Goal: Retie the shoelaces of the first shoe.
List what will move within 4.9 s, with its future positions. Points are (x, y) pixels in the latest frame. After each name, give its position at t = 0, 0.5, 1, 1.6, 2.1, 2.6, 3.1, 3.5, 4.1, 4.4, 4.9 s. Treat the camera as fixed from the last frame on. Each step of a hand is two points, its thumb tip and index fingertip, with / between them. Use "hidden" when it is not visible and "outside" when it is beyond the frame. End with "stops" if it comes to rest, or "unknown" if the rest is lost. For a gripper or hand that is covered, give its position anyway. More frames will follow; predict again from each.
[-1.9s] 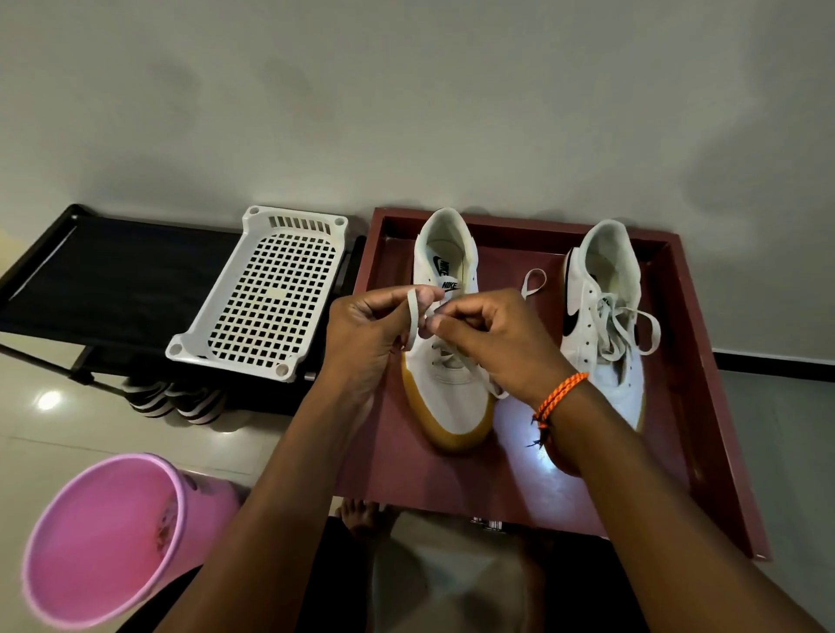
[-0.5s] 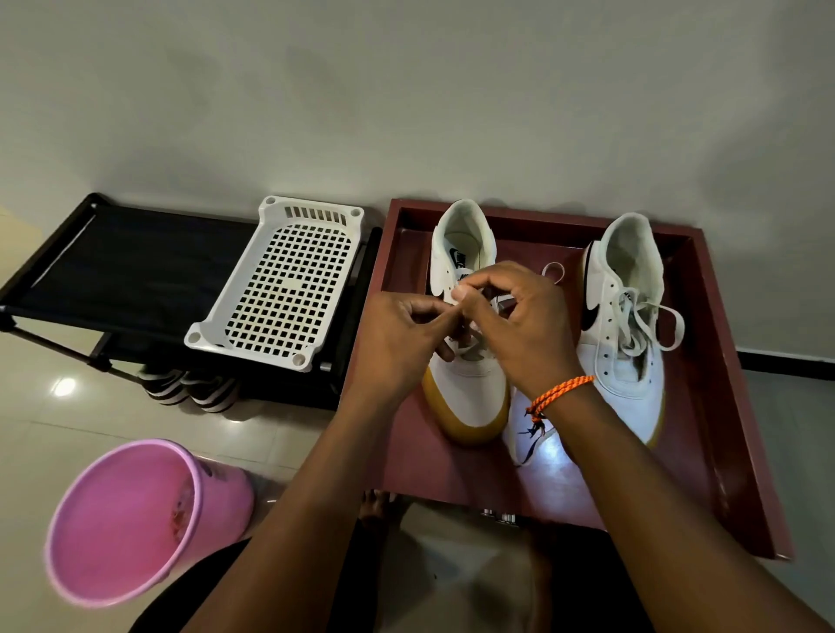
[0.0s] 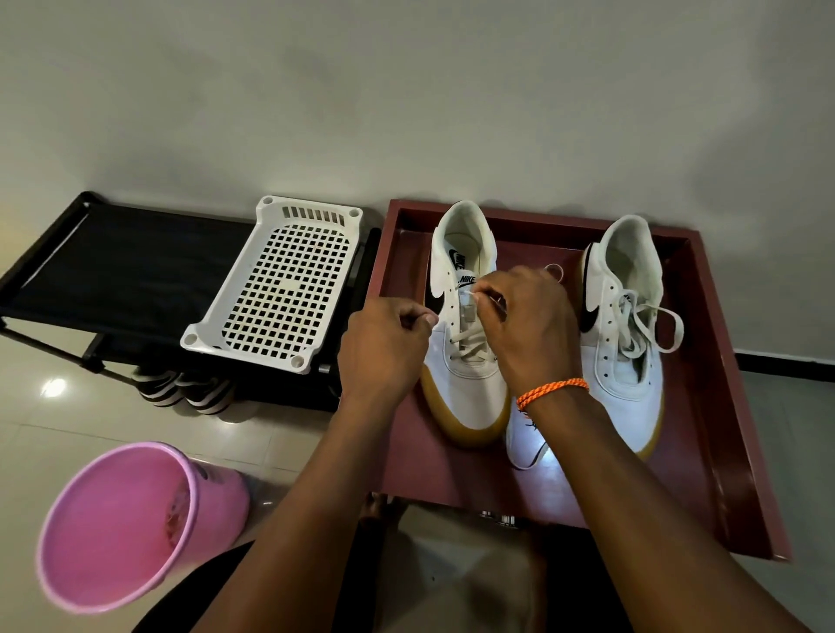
left hand: (426, 314)/(435, 320) (433, 319)/(446, 322) (434, 318)/(447, 321) (430, 306)/(432, 315) (418, 296)/(434, 302) (452, 324)/(442, 337) (419, 289)/(429, 300) (377, 264)/(379, 269) (434, 305)/(435, 313) (409, 275)/(414, 284) (411, 283)/(417, 274)
right hand: (482, 292)/(477, 293) (470, 326)/(461, 322) (473, 327)/(469, 322) (470, 320)/(484, 310) (483, 318)/(478, 323) (486, 304)/(479, 317) (483, 313)/(480, 320) (482, 314)/(482, 320) (465, 340)/(479, 316) (478, 333)/(477, 317) (482, 338)/(473, 316)

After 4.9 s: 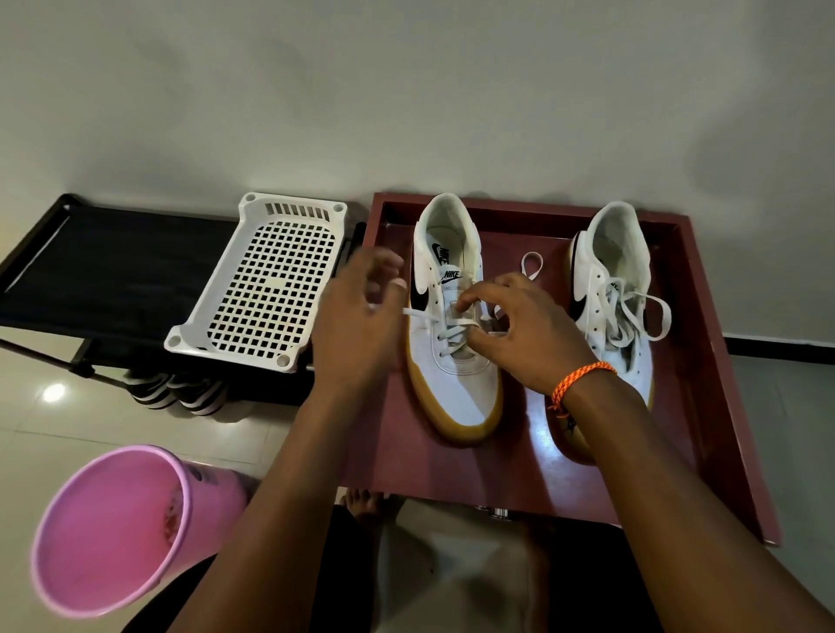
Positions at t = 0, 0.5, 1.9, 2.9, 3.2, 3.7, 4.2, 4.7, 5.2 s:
left hand: (393, 277)/(400, 268) (399, 274)/(407, 300) (403, 313)/(403, 326) (423, 282)/(433, 313) (444, 313)/(462, 290) (411, 268)/(428, 267) (319, 230)/(342, 231) (397, 259)/(416, 268) (435, 291)/(450, 312)
right hand: (468, 331)/(458, 308) (469, 336)/(457, 307) (496, 309)/(485, 302) (487, 298)/(490, 312) (469, 297)/(472, 319) (475, 286)/(452, 286) (494, 337)/(484, 357) (455, 337)/(448, 353) (435, 284)/(426, 283)

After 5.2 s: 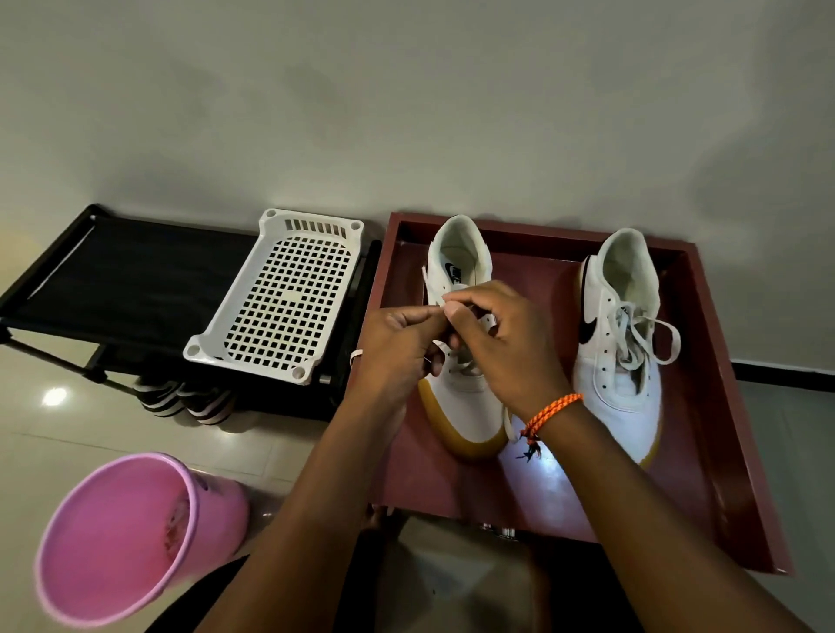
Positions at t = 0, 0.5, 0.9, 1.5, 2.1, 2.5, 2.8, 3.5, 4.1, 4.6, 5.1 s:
left hand: (451, 310)/(466, 331) (471, 331)/(477, 356) (428, 312)/(442, 312) (429, 320)/(444, 312) (439, 316)/(442, 318) (440, 314)/(443, 320) (440, 316)/(444, 321) (404, 294)/(415, 295) (432, 305)/(439, 312) (436, 303)/(433, 322) (440, 310)/(442, 332)
right hand: (452, 304)/(443, 302) (465, 289)/(460, 290) (480, 305)/(482, 312) (465, 324)/(452, 313) (462, 330)/(458, 328) (467, 336)/(465, 334) (474, 327)/(476, 328) (470, 342)/(477, 339) stops

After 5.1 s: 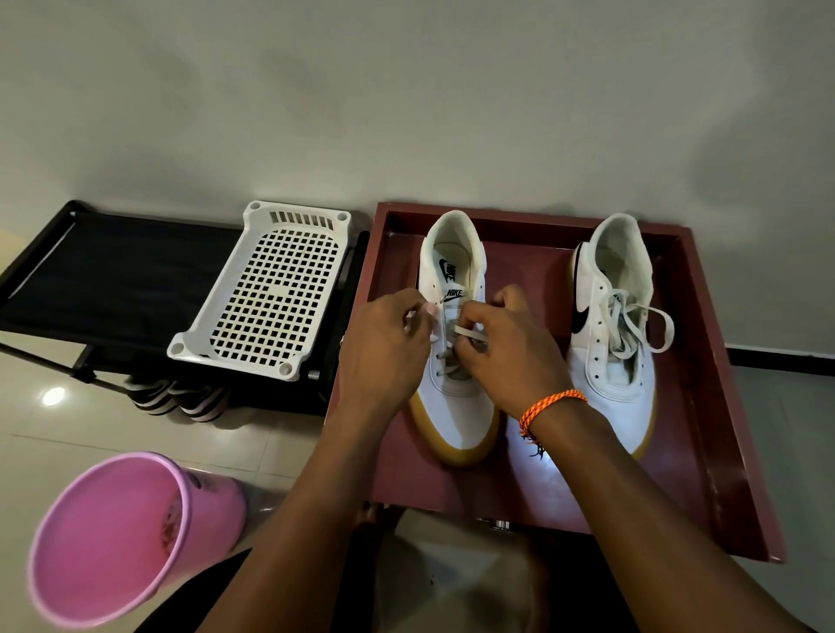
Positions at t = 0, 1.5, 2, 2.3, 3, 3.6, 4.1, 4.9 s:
white shoelace: (450, 337) (450, 337) (442, 329) (421, 327) (453, 322) (452, 313) (455, 328) (458, 337)
left hand: (428, 301)/(430, 324) (419, 285)/(412, 318) (378, 263)/(401, 288) (368, 270)/(386, 278) (425, 293)/(456, 290) (327, 290)/(362, 299) (425, 286)/(449, 283) (453, 297)/(457, 298)
right hand: (459, 335)/(463, 329) (461, 335)/(459, 322) (459, 337)/(452, 313) (435, 348)/(431, 323) (493, 275)/(485, 265) (559, 249)/(547, 251) (454, 300)/(448, 298) (471, 293)/(467, 289)

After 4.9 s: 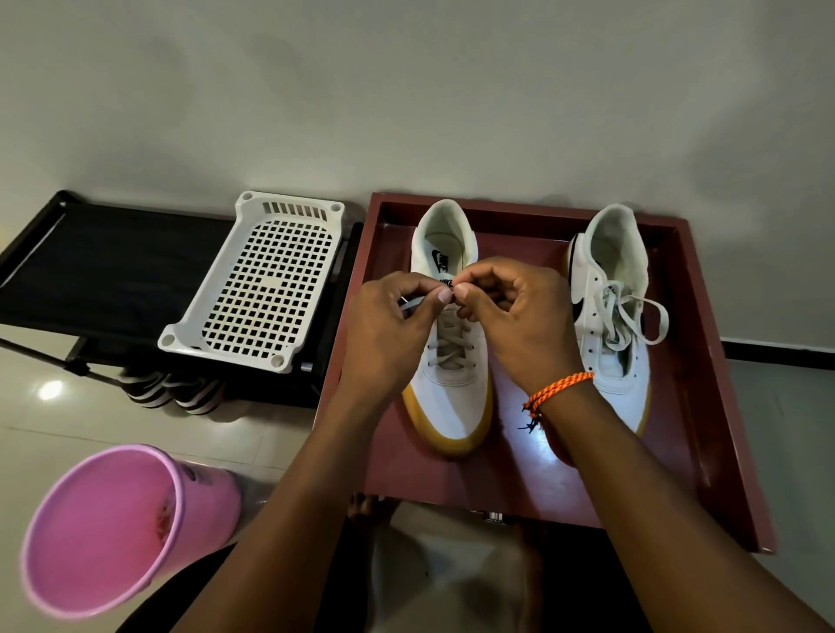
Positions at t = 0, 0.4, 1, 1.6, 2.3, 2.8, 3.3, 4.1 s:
white shoelace: (450, 329) (455, 326) (461, 332) (461, 335) (468, 322) (457, 324) (470, 314) (474, 310)
left hand: (445, 289)/(449, 289) (449, 293)/(447, 292) (452, 302)/(456, 309) (459, 305)/(460, 308) (466, 318)/(458, 316) (472, 326)/(461, 315) stops
right hand: (463, 284)/(459, 280) (492, 288)/(469, 280) (491, 307)/(481, 277) (486, 314)/(473, 287) (523, 274)/(512, 281) (472, 303)/(479, 321) (534, 234)/(542, 254) (540, 222)/(544, 257)

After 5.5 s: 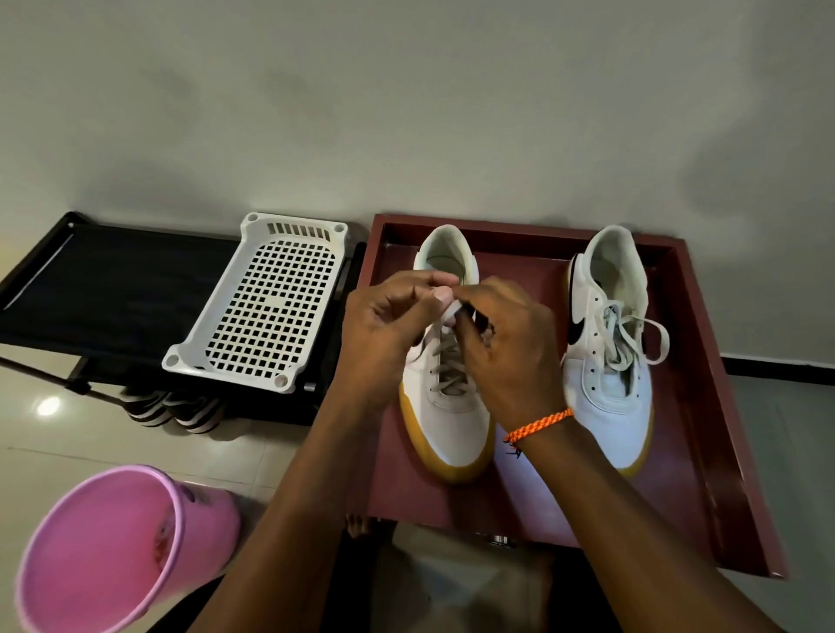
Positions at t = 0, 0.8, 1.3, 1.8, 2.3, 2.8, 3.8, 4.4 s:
white shoelace: (446, 342) (451, 332) (458, 341) (465, 345) (466, 349) (464, 350) (474, 343) (468, 341)
left hand: (439, 294)/(447, 318) (376, 284)/(392, 286) (444, 299)/(446, 304) (453, 314)/(447, 322) (455, 314)/(447, 321) (452, 317)/(450, 324) (467, 335)/(457, 336) (472, 333)/(458, 328)
right hand: (457, 301)/(450, 292) (490, 271)/(482, 274) (497, 292)/(483, 283) (507, 331)/(475, 303) (506, 333)/(469, 313) (489, 335)/(461, 284) (544, 253)/(535, 268) (493, 280)/(492, 296)

